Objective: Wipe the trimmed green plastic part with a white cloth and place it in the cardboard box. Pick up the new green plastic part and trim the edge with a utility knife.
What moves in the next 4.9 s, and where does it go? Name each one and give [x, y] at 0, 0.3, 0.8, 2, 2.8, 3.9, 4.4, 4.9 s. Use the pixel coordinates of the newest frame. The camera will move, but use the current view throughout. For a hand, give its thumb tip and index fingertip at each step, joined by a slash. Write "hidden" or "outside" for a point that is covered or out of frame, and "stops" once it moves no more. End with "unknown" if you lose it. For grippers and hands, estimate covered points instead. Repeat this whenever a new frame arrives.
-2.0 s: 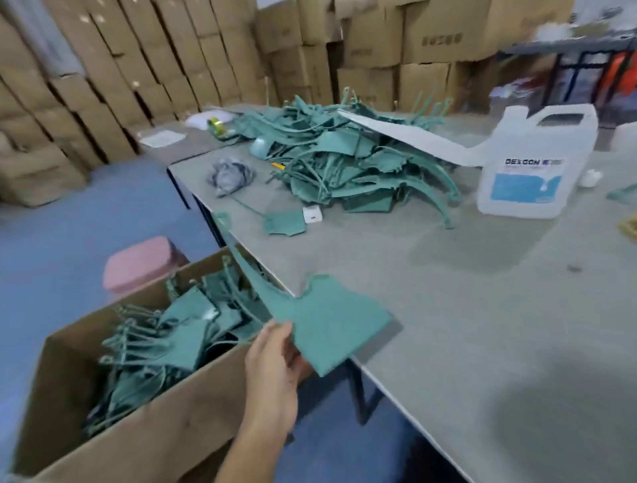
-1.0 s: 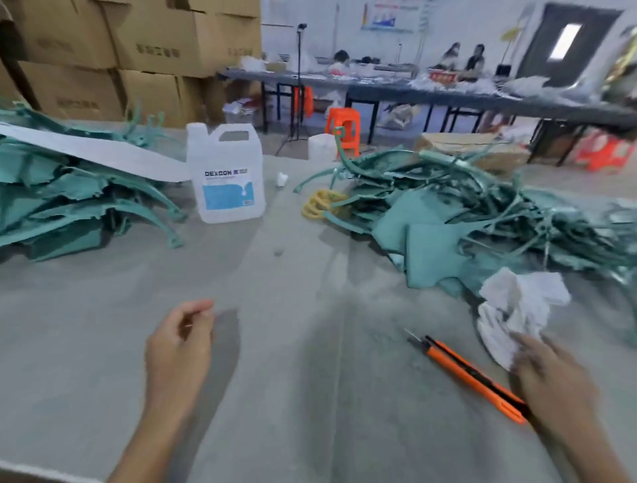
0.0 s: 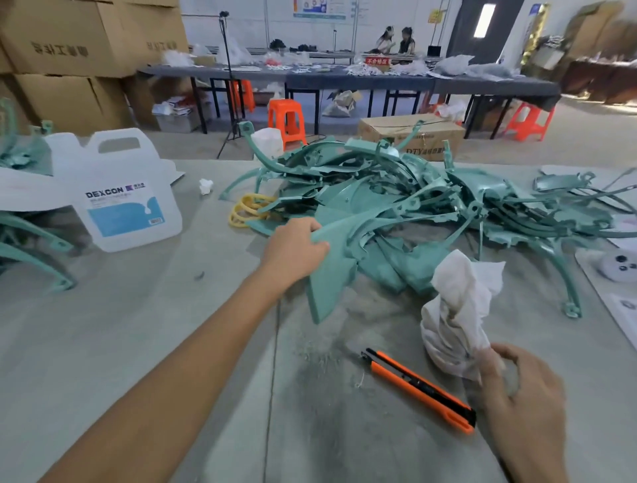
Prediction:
green plastic part with long arm: [335, 257] [271, 289] [273, 276] [265, 423] [252, 429] [253, 431] [260, 425] [260, 419]
orange and black utility knife: [418, 389] [418, 389] [418, 389] [391, 373] [327, 411] [329, 385] [329, 398] [339, 391]
left hand: [326, 244]/[324, 237] [252, 268]/[255, 248] [251, 250]/[261, 229] outside/[276, 394] outside/[260, 430] outside/[262, 425] outside/[264, 418] outside/[250, 413]
right hand: [488, 354]/[486, 350] [479, 365]/[479, 356] [477, 370]/[477, 370] [395, 410]/[393, 389] [328, 433]/[334, 409] [331, 411]/[330, 385] [335, 407]/[335, 394] [337, 403]/[353, 388]

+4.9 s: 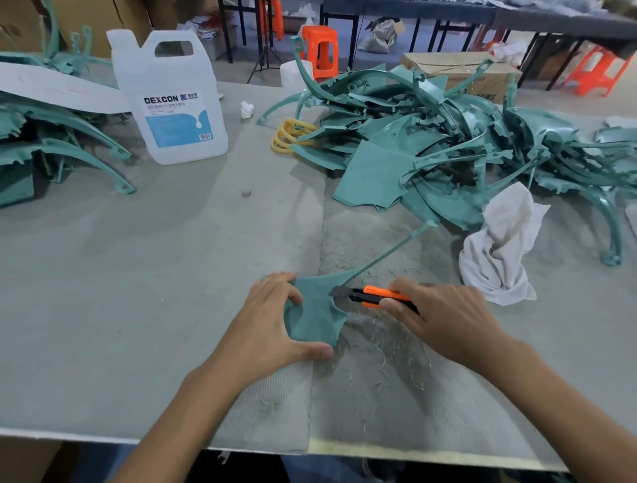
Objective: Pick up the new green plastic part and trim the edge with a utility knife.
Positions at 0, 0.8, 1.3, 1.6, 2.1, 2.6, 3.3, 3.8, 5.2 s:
green plastic part with long arm: [315, 307] [310, 275] [315, 266] [314, 267] [316, 266] [316, 267] [321, 272] stops
orange and black utility knife: [382, 297] [393, 287] [378, 280] [379, 273] [378, 283] [378, 268] [396, 288] [396, 289] [396, 297]
left hand: [337, 356]/[306, 302] [326, 308]/[304, 266] [333, 297]/[302, 246] [333, 296]/[301, 244] [335, 297]/[302, 243] [336, 297]/[301, 247] [338, 304]/[298, 267] stops
right hand: [387, 299]/[396, 295] [397, 293]/[404, 292] [382, 286]/[388, 284] [379, 278]/[391, 280] [381, 289]/[387, 286] [375, 274]/[389, 275] [396, 294]/[411, 297] [397, 295]/[410, 299] [398, 301]/[406, 302]

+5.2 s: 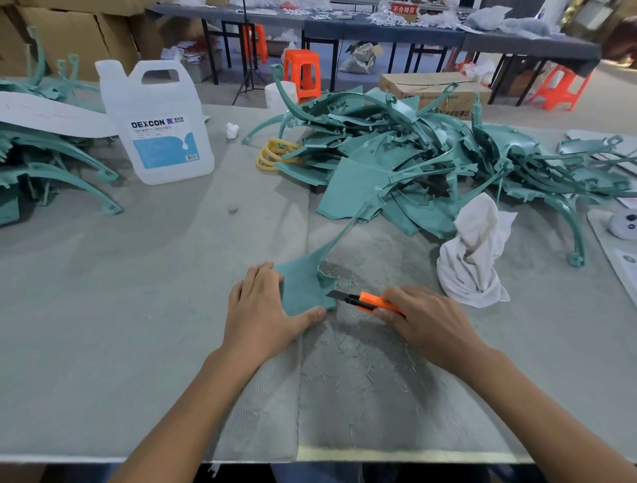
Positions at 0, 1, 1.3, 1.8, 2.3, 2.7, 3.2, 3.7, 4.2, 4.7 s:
green plastic part with long arm: [305, 283] [305, 282] [305, 283] [306, 283] [306, 282] [306, 283] [304, 280] [302, 265] [292, 262] [288, 257]
orange and black utility knife: [377, 304] [376, 291] [375, 292] [378, 305] [378, 303] [377, 307] [390, 291] [345, 300] [333, 283] [327, 263]
left hand: [322, 309]/[282, 278] [322, 310]/[281, 279] [321, 310]/[281, 278] [323, 311]/[283, 283] [323, 310]/[283, 282] [323, 310]/[283, 283] [302, 316]/[288, 271] [292, 287]/[293, 276] [280, 277]/[287, 271] [270, 265]/[260, 290]
right hand: [378, 308]/[387, 308] [375, 298]/[390, 302] [375, 298]/[389, 300] [382, 312]/[391, 308] [380, 311]/[390, 305] [379, 312]/[389, 308] [393, 300]/[399, 302] [347, 311]/[355, 319] [336, 295]/[347, 302] [324, 274]/[335, 285]

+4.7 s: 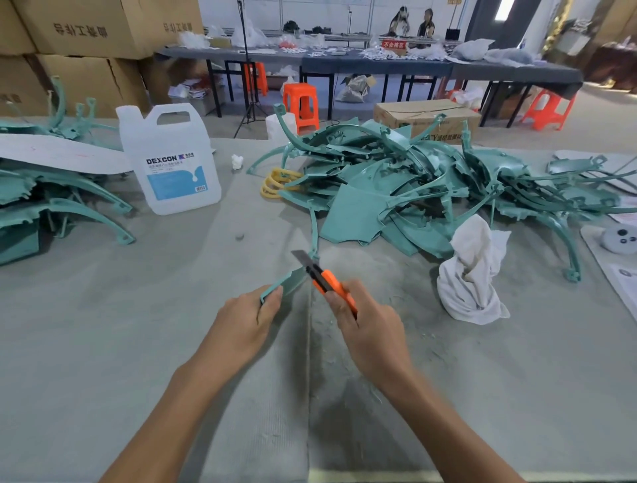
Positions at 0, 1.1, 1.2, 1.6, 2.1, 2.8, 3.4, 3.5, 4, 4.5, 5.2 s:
green plastic part with long arm: [294, 280] [285, 285] [294, 271] [288, 273] [290, 276] [307, 271] [319, 285] [307, 275] [286, 268] [284, 262] [280, 255]
orange and black utility knife: [330, 285] [317, 297] [315, 301] [336, 276] [342, 270] [327, 264] [381, 288] [376, 281] [314, 283] [321, 270] [320, 260]
left hand: [277, 289]/[267, 313] [286, 286]/[276, 306] [283, 282]/[270, 302] [283, 282]/[273, 299] [284, 284]/[271, 303] [299, 298]/[308, 269] [313, 305]/[315, 301] [295, 295]/[285, 305] [286, 276]/[276, 299] [282, 272]/[275, 293] [283, 266]/[273, 293]
right hand: [328, 295]/[339, 305] [320, 310]/[323, 303] [318, 316]/[319, 297] [336, 285]/[340, 277] [342, 277]/[345, 275] [291, 303]/[308, 269] [395, 235]/[365, 260] [388, 243]/[353, 258] [317, 301]/[303, 277] [323, 292]/[309, 268] [320, 275]/[311, 252]

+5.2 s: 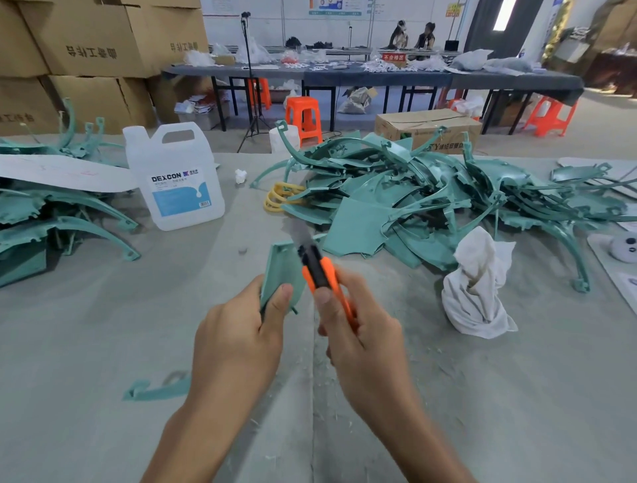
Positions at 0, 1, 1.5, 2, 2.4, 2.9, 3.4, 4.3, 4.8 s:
green plastic part with long arm: [283, 274] [279, 256] [276, 268] [279, 269] [296, 296] [294, 304] [279, 294] [303, 326] [318, 306]
orange and black utility knife: [322, 279] [348, 287] [307, 266] [381, 258] [386, 246] [375, 273] [325, 297] [364, 276] [399, 294]
left hand: [285, 286]/[277, 312] [264, 286]/[261, 295] [287, 272]/[298, 286] [266, 274]/[286, 266] [284, 305]/[305, 285] [279, 318]/[296, 302] [272, 302]/[274, 317] [309, 328]/[270, 318] [261, 331]/[260, 325]
right hand: [323, 295]/[314, 271] [347, 285]/[343, 287] [307, 283]/[303, 250] [381, 247]/[369, 255] [355, 253]/[359, 263] [352, 290]/[363, 303] [324, 305]/[323, 335] [326, 290]/[331, 284] [367, 287]/[384, 311]

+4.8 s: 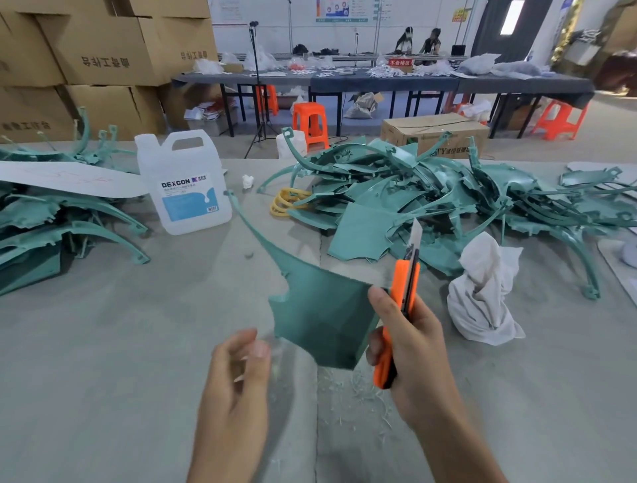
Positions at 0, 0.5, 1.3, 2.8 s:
green plastic part with long arm: [320, 311] [314, 336] [301, 348] [286, 345]
orange and black utility knife: [401, 299] [376, 349] [359, 369] [325, 344]
left hand: [264, 334]/[263, 329] [337, 384]/[279, 299] [298, 368]/[290, 325] [288, 351]/[284, 320]
right hand: [368, 292]/[386, 316] [330, 352]/[352, 359] [360, 380]/[382, 375] [326, 352]/[337, 375]

